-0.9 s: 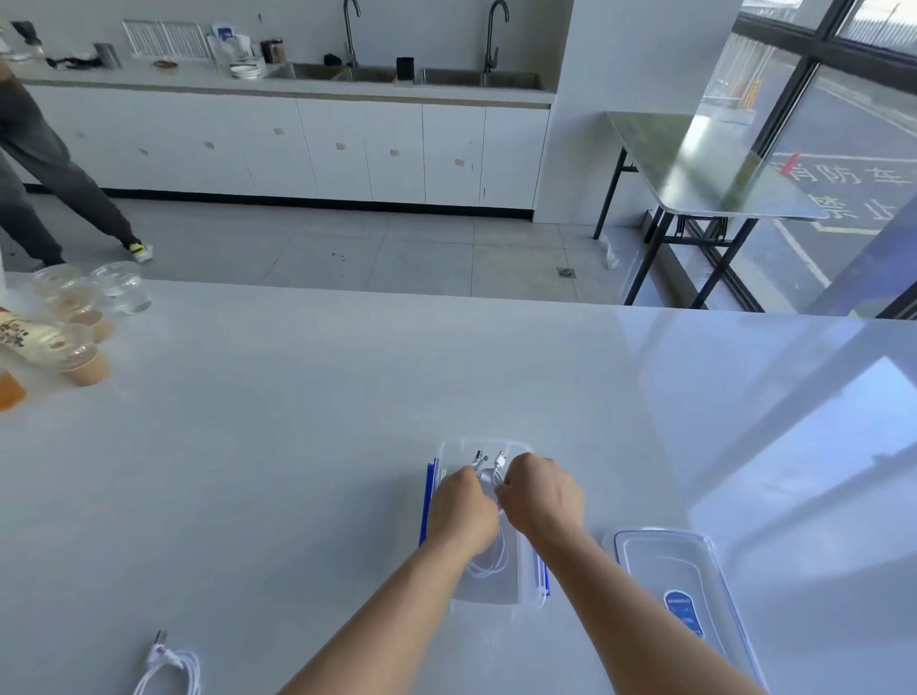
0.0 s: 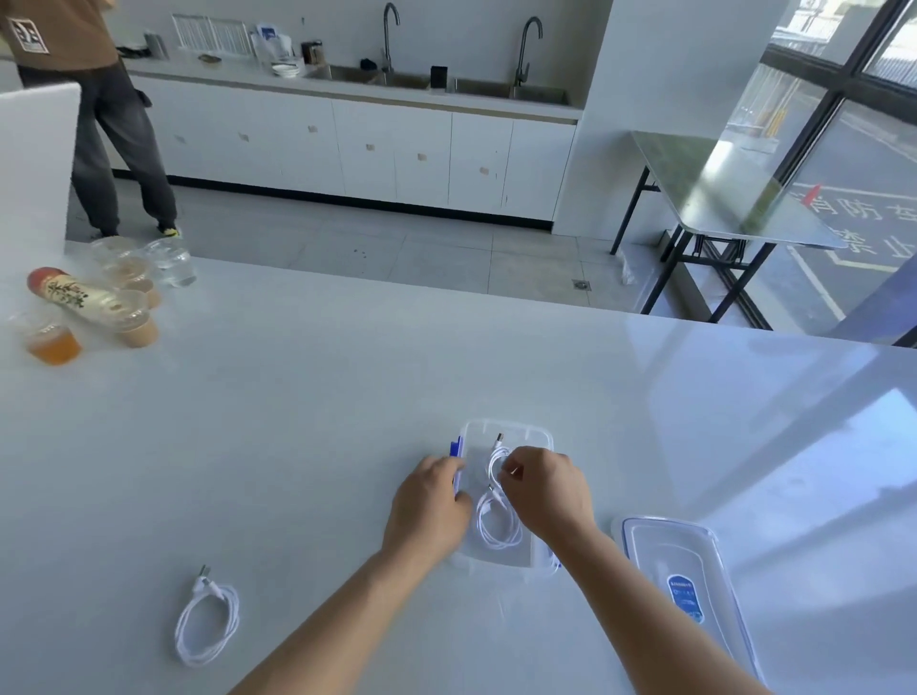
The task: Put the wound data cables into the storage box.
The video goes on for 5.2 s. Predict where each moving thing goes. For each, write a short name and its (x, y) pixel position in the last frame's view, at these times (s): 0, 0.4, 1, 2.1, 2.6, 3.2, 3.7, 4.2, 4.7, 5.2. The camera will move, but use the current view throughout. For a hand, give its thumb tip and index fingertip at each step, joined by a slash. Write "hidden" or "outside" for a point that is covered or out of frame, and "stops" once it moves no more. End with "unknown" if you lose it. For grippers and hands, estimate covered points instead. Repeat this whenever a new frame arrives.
coiled white data cable: (206, 620) (206, 620) (216, 621) (339, 571) (491, 522) (506, 499) (506, 519) (505, 525) (509, 530) (500, 526)
left hand: (457, 491)/(465, 464) (287, 576)/(289, 551) (170, 631)/(162, 635) (296, 576)/(306, 571) (462, 516)/(471, 507) (469, 489)/(479, 483) (473, 502)/(482, 497) (478, 504)/(484, 498) (484, 510)/(489, 505) (552, 558)/(549, 552)
right hand: (516, 474)/(520, 493) (353, 550)/(349, 560) (224, 611)/(253, 614) (366, 577)/(365, 574) (516, 521)/(517, 513) (541, 507)/(539, 508) (541, 516)/(532, 513) (532, 512)/(530, 513) (547, 519)/(540, 519) (670, 592)/(661, 598)

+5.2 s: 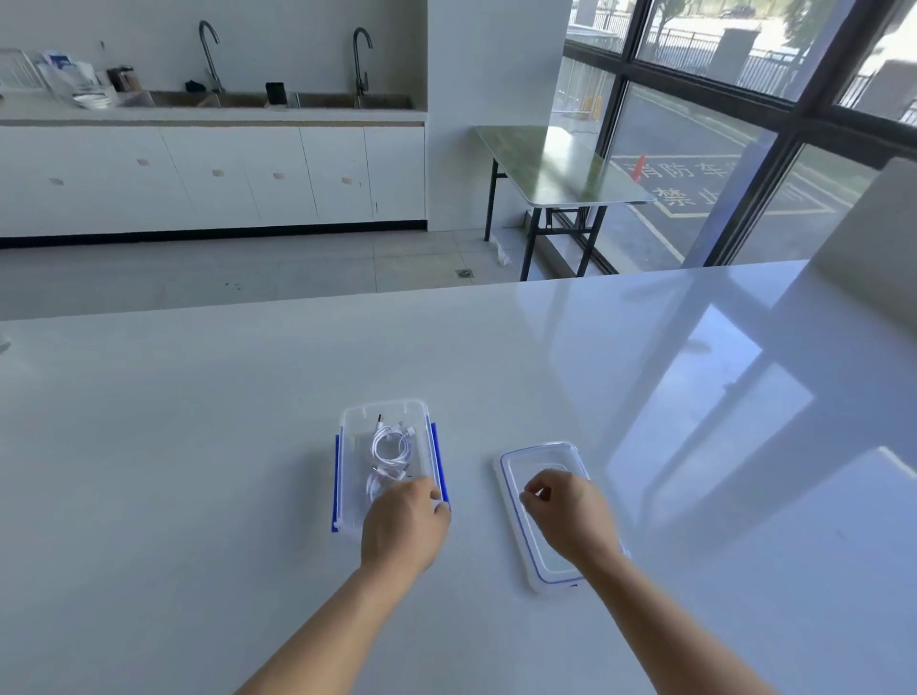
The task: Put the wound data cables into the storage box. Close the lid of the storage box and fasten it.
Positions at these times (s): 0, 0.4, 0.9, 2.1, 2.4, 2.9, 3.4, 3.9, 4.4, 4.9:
clear plastic lid with blue label: (545, 509) (545, 509) (559, 510) (382, 455) (386, 456) (392, 462) stops
left hand: (435, 498)/(434, 496) (509, 523)/(502, 521) (519, 524)/(519, 532) (333, 479)/(312, 492) (337, 479)/(317, 497) (353, 476)/(339, 481) (358, 471)/(353, 493) (352, 477)/(348, 478) (354, 472)/(347, 484) (351, 471)/(341, 478)
right hand: (533, 494)/(529, 501) (611, 499)/(618, 493) (600, 521)/(625, 523) (425, 462)/(450, 462) (426, 461)/(444, 469) (427, 465)/(438, 458) (428, 461)/(454, 464) (425, 466)/(440, 467) (429, 468)/(438, 471) (433, 466)/(439, 470)

